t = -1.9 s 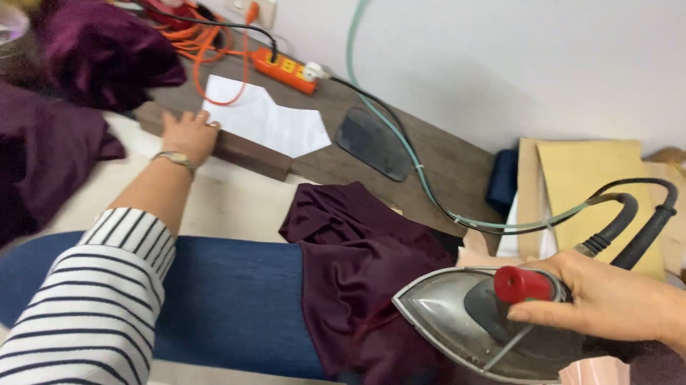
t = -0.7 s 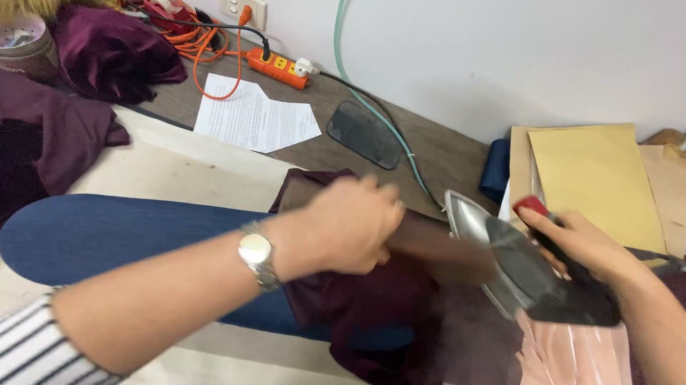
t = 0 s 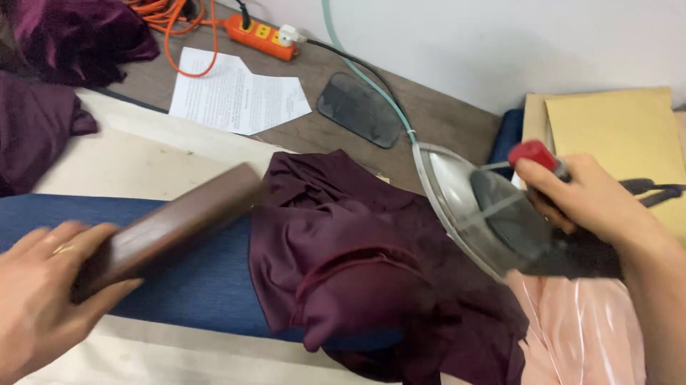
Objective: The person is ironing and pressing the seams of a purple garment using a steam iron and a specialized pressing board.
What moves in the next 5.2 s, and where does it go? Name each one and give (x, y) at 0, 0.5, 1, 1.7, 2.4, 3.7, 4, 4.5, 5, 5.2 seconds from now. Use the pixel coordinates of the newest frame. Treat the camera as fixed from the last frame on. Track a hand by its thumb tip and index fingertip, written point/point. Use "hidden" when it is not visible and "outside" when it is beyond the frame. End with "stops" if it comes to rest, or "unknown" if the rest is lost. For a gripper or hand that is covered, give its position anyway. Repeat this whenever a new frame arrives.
steam iron with red knob: (509, 219) (499, 286) (480, 274) (524, 288) (484, 282) (371, 125) (360, 122) stops
dark wooden tailor's clapper: (118, 257) (110, 272) (113, 270) (113, 270) (113, 270) (242, 225) (120, 248) (124, 243) (116, 247) (116, 247)
purple velvet garment: (359, 278) (359, 278) (342, 277) (359, 275) (348, 270) (348, 270) (348, 270) (348, 270) (349, 275) (351, 277)
left hand: (141, 283)/(123, 233) (217, 263)/(215, 223) (313, 274)/(329, 260) (332, 282)/(350, 259) (233, 249)/(240, 219) (284, 247)/(287, 176) (165, 250)/(137, 194) (183, 232)/(153, 171) (278, 237)/(281, 217) (296, 249)/(291, 242)
right hand: (511, 163)/(558, 216) (516, 259)/(556, 279) (484, 252)/(529, 267) (544, 263)/(560, 274) (492, 268)/(520, 272) (362, 98)/(373, 107) (348, 96)/(361, 105) (389, 190)/(373, 203) (397, 214)/(386, 232) (392, 222)/(383, 234)

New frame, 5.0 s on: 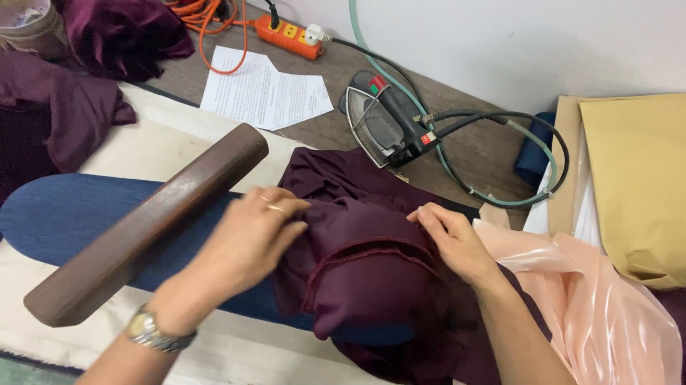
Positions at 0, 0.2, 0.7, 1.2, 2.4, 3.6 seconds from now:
purple velvet garment: (367, 267) (368, 271) (425, 256) (382, 270) (421, 261) (382, 278)
left hand: (299, 224)/(303, 205) (316, 239)/(311, 231) (383, 193)/(381, 189) (347, 224)/(332, 197) (437, 328)/(420, 326) (329, 220)/(319, 226)
right hand: (418, 210)/(406, 228) (412, 217)/(402, 229) (500, 230)/(488, 238) (437, 248)/(426, 250) (471, 236)/(469, 242) (413, 223)/(411, 219)

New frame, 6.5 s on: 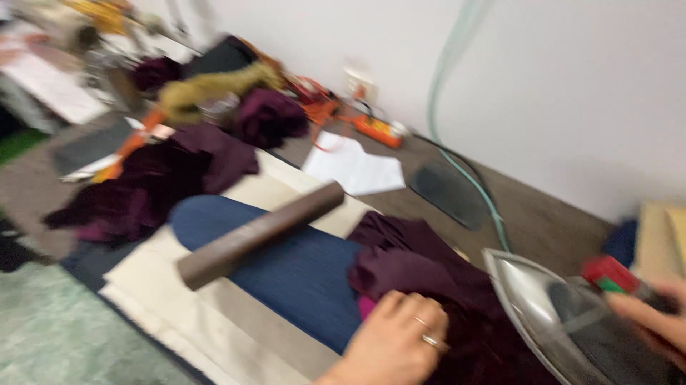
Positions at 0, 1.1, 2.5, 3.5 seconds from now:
steam iron with red knob: (573, 321) (560, 343) (546, 320) (447, 325)
purple velvet garment: (418, 283) (439, 330) (424, 319) (415, 279)
left hand: (448, 340)/(445, 320) (434, 330)/(430, 310) (381, 321)/(387, 306) (286, 242)/(285, 202)
right hand: (611, 300)/(654, 343) (578, 312)/(632, 347) (558, 282)/(646, 311) (457, 346)/(501, 334)

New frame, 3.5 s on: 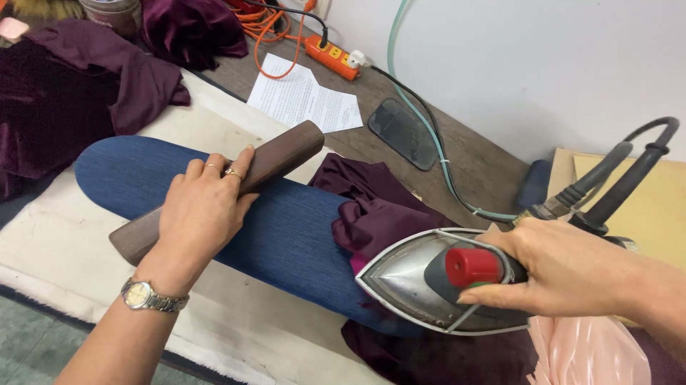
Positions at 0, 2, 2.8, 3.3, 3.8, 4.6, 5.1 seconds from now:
steam iron with red knob: (456, 280) (414, 145) (420, 142) stops
dark wooden tailor's clapper: (220, 190) hidden (248, 133) (277, 139) stops
purple velvet garment: (381, 230) (381, 230) (381, 230) (409, 268) (476, 278) outside outside
left hand: (253, 197)/(248, 148) (372, 214)/(393, 183) (243, 145)/(241, 127) (371, 214)/(363, 204) (483, 157)/(468, 148) outside outside
right hand: (464, 299)/(503, 284) (407, 126)/(415, 134) (436, 185)/(423, 197) (435, 244)/(425, 253) (518, 270)/(505, 239) (675, 380)/(619, 333) (583, 378)/(562, 352)

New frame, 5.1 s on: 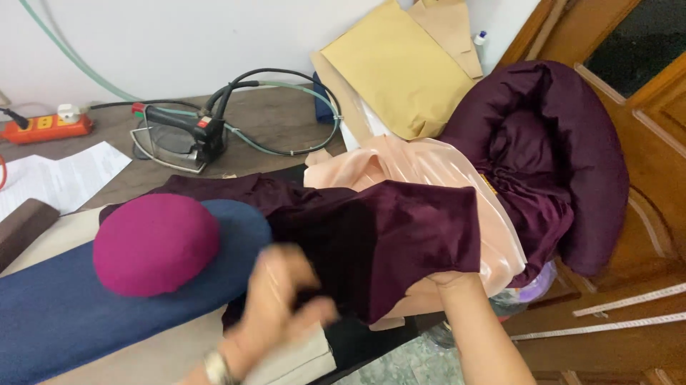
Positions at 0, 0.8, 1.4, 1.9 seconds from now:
purple velvet garment: (386, 241) (386, 233) (353, 246) (339, 248)
left hand: (334, 314)/(326, 283) (346, 288)/(344, 282) (330, 283)/(337, 283) (294, 288)/(309, 293)
right hand: (405, 200)/(387, 194) (449, 217)/(428, 210) (468, 228)/(464, 233) (455, 217)/(439, 233)

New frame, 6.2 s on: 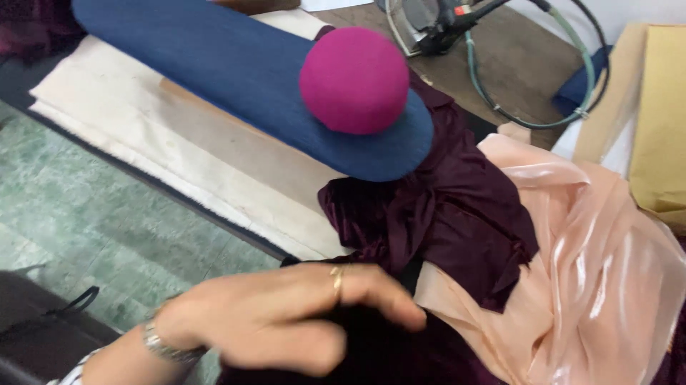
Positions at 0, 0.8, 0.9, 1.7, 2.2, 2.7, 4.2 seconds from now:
purple velvet garment: (397, 353) (384, 201) (390, 183) (421, 227) (401, 216) (415, 141) (376, 94)
left hand: (350, 343)/(414, 320) (421, 90)/(407, 113) (381, 64)/(375, 83) (463, 156)/(445, 171) (407, 119)/(404, 124) (278, 24)/outside outside
right hand: (644, 355)/(639, 370) (419, 241)/(407, 218) (451, 217)/(442, 204) (475, 155)/(470, 137) (405, 246)/(402, 242) (568, 56)/(566, 77) (494, 60)/(480, 66)

